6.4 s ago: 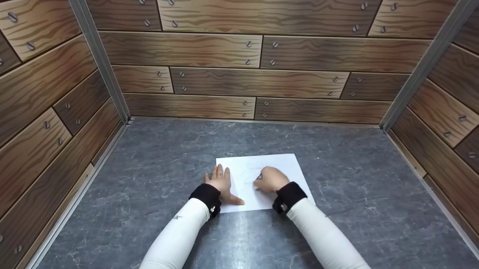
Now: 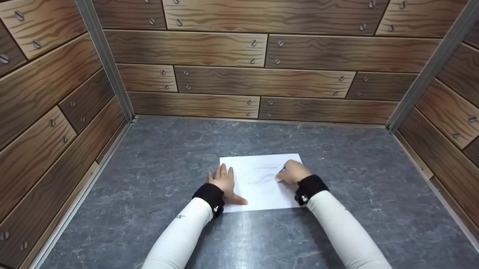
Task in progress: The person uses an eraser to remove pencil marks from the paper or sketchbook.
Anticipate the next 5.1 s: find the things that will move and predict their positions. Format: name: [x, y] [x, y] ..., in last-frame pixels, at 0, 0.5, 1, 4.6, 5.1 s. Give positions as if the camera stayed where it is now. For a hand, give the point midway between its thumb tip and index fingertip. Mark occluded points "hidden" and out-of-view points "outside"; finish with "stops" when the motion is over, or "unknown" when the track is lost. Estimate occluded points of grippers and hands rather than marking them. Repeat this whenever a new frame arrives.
small white eraser with dark sleeve: [281, 173] [279, 173] [279, 173] hidden [255, 171]

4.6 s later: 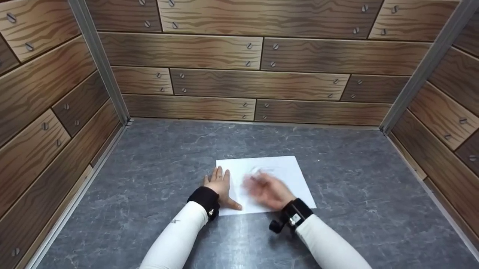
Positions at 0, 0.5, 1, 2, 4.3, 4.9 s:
small white eraser with dark sleeve: hidden [251, 173] [287, 158] [320, 158] [259, 182] [270, 179]

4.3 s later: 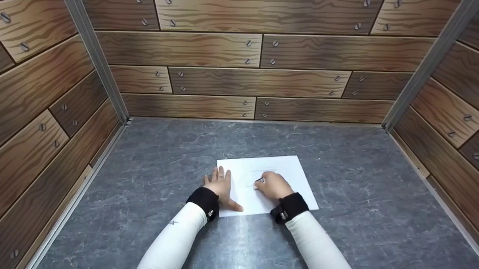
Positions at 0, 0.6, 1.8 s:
small white eraser with dark sleeve: [260, 182] [271, 178] [264, 183]

